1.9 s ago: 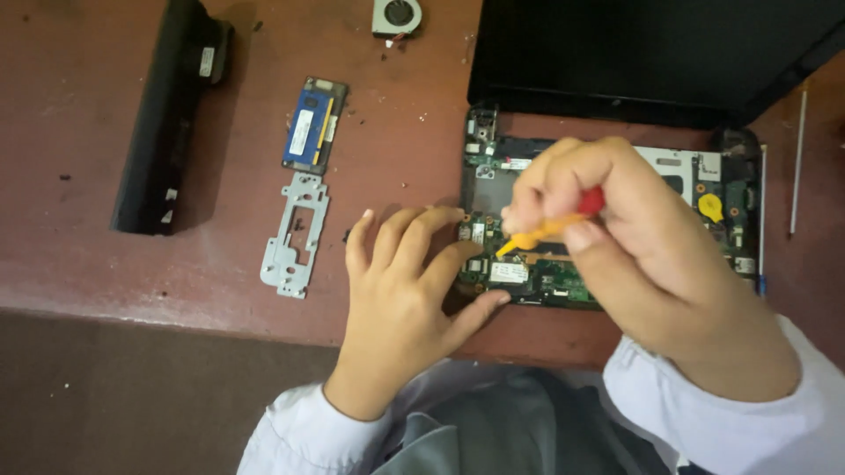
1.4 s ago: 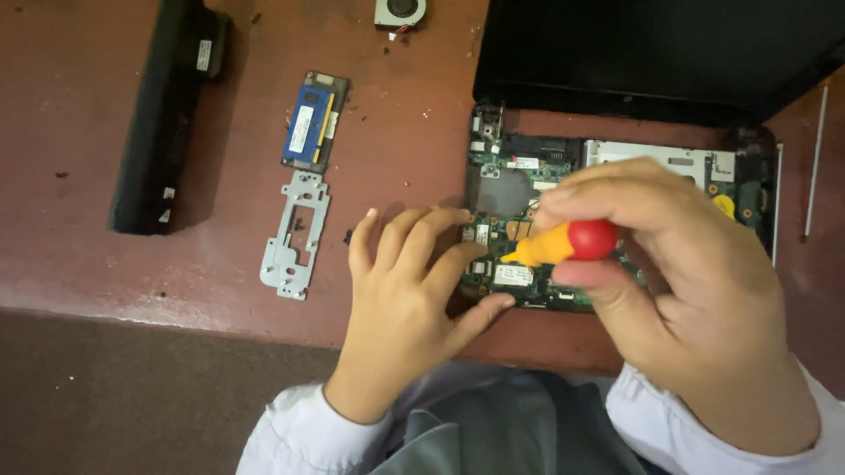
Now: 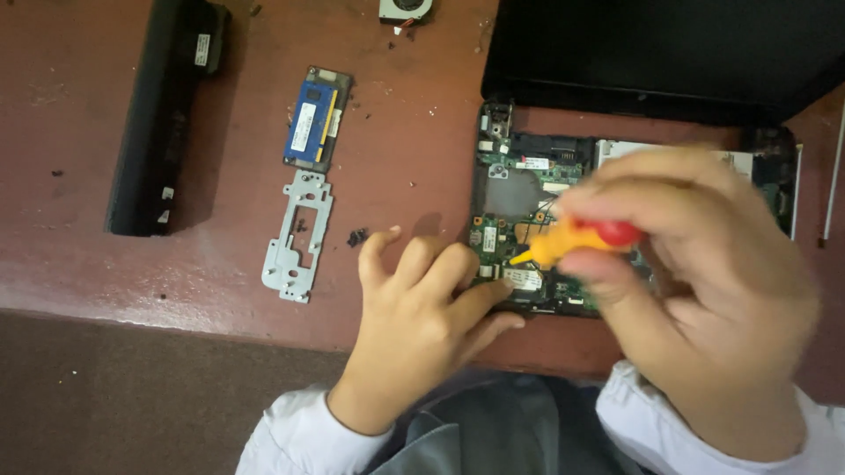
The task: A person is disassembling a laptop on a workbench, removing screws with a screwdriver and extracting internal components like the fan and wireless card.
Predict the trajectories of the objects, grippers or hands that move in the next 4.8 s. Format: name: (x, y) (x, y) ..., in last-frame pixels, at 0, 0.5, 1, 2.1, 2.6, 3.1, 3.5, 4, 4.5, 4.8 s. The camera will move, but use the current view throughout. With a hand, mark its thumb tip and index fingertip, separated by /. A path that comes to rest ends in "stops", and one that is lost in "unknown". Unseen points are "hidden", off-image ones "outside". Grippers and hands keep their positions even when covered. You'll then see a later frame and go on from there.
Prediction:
yellow screwdriver with red cap: (562, 243) (563, 246) (568, 241) (550, 257) (551, 262) (562, 249) (555, 245) (639, 242) (681, 249) (789, 247)
left hand: (526, 314)/(502, 287) (519, 309)/(501, 286) (520, 308)/(502, 286) (518, 307)/(500, 285) (519, 309)/(499, 288) (519, 308)/(504, 285) (519, 310)/(502, 287) (523, 321)/(491, 283) (474, 259)/(461, 257) (386, 173)/(378, 191)
right hand: (571, 243)/(588, 199) (605, 241)/(573, 213) (614, 242)/(589, 221) (543, 260)/(562, 236) (563, 257)/(552, 226) (591, 240)/(567, 226) (579, 244)/(560, 227) (703, 244)/(723, 220) (775, 259)/(794, 244) outside

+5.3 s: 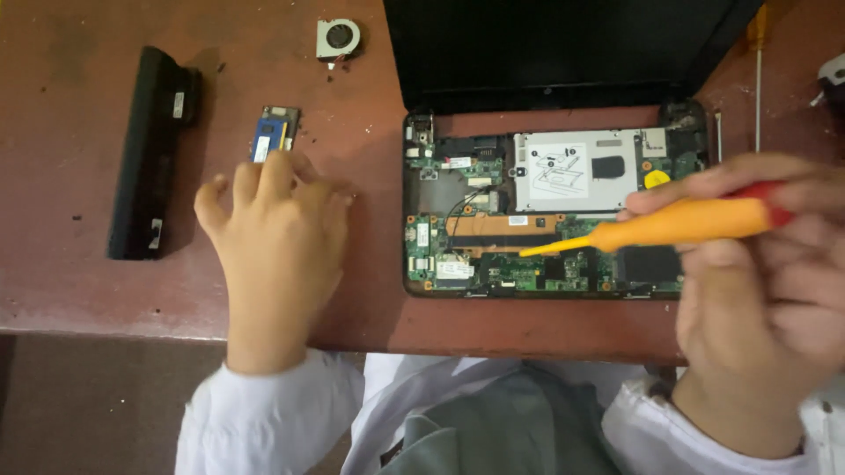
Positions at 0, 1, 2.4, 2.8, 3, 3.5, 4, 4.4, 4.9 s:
yellow screwdriver with red cap: (667, 226) (628, 235) (451, 113) (447, 120) (453, 128) (418, 145) (702, 283) (699, 360) (500, 289)
small wireless card with white label: (453, 269) (451, 272) (359, 182) (353, 188) stops
left hand: (338, 198)/(327, 206) (442, 287)/(408, 243) (448, 293)/(406, 268) (449, 294)/(407, 267) (448, 292)/(407, 267) (443, 290)/(407, 269) (426, 274)/(411, 259) (413, 268)/(411, 259) (413, 272)/(409, 267)
right hand: (713, 224)/(752, 203) (499, 284)/(462, 287) (384, 189)/(349, 177) (366, 194)/(347, 187) (365, 198)/(349, 187) (436, 170)/(379, 131) (727, 354)/(734, 270) (713, 375)/(705, 346) (492, 301)/(444, 281)

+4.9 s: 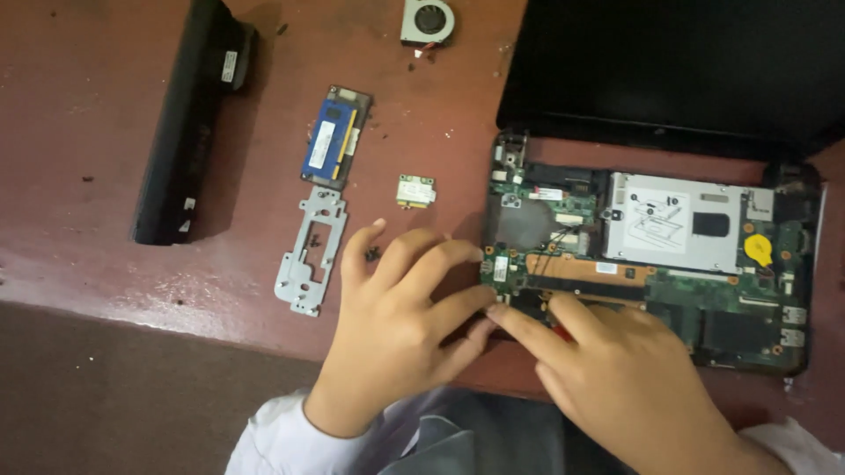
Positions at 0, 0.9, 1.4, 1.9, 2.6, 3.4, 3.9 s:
yellow screwdriver with red cap: (565, 330) hidden hidden hidden hidden hidden (600, 360)
small green USB circuit board: (499, 272) (498, 272) (498, 274) (498, 269) (498, 271) (364, 260) (247, 224)
left hand: (490, 307)/(484, 300) (504, 303)/(479, 299) (479, 259)/(465, 301) (484, 302)/(467, 287) (465, 292)/(488, 254) (397, 293)/(342, 236) (435, 330)/(357, 290)
right hand: (552, 340)/(502, 311) (559, 345)/(514, 314) (559, 342)/(514, 315) (558, 334)/(512, 307) (588, 331)/(540, 295) (580, 333)/(537, 296) (577, 333)/(541, 300)

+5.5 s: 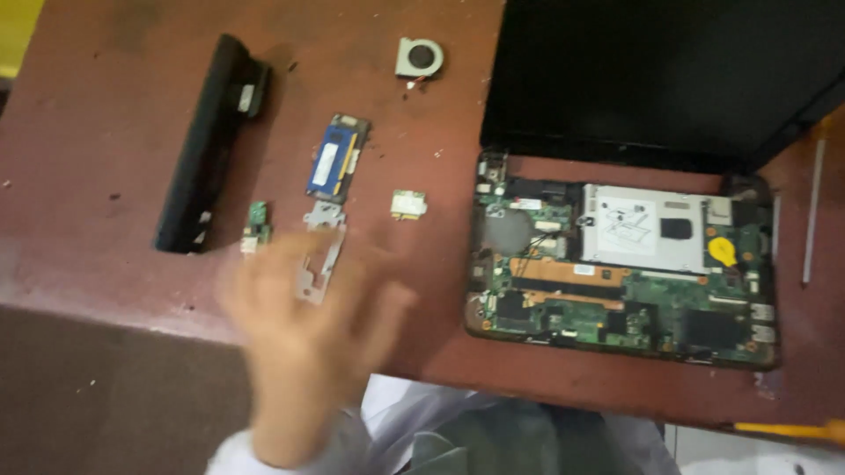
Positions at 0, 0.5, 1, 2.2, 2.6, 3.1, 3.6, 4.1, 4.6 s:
yellow screwdriver with red cap: hidden hidden outside (793, 319) (774, 346) (784, 336) (704, 297) (723, 301) (729, 309)
left hand: (403, 281)/(382, 257) (552, 319)/(524, 275) (570, 366)/(503, 255) (571, 353)/(508, 252) (570, 346)/(511, 242) (571, 345)/(512, 241) (570, 341)/(514, 239) (572, 353)/(517, 247) (562, 357)/(516, 254)

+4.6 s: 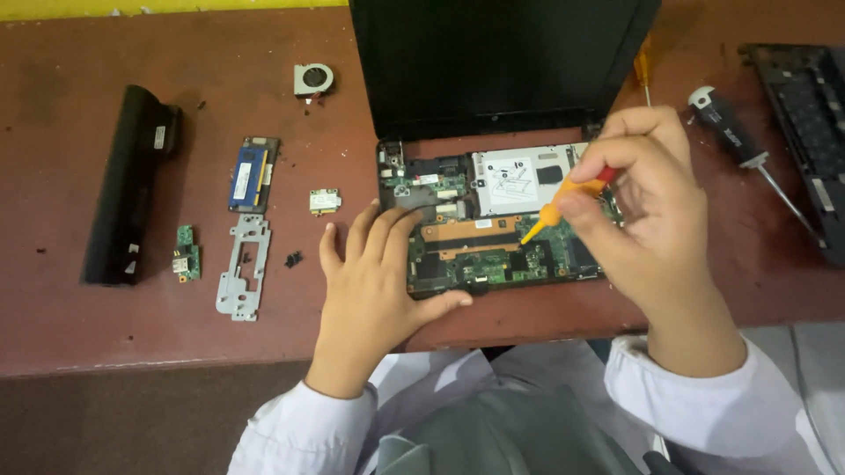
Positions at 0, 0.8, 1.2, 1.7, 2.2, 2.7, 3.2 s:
yellow screwdriver with red cap: (560, 207) (567, 205) (573, 207) (580, 209) (560, 211) (565, 211) (570, 206)
left hand: (473, 297)/(415, 218) (463, 302)/(440, 223) (477, 296)/(453, 219) (472, 292)/(441, 221) (471, 292)/(441, 214) (472, 293)/(428, 207) (471, 293)/(428, 207)
right hand: (563, 188)/(577, 175) (597, 195)/(584, 176) (605, 204)/(591, 178) (610, 206)/(598, 193) (551, 208)/(581, 193) (574, 200)/(584, 187) (595, 213)/(578, 167)

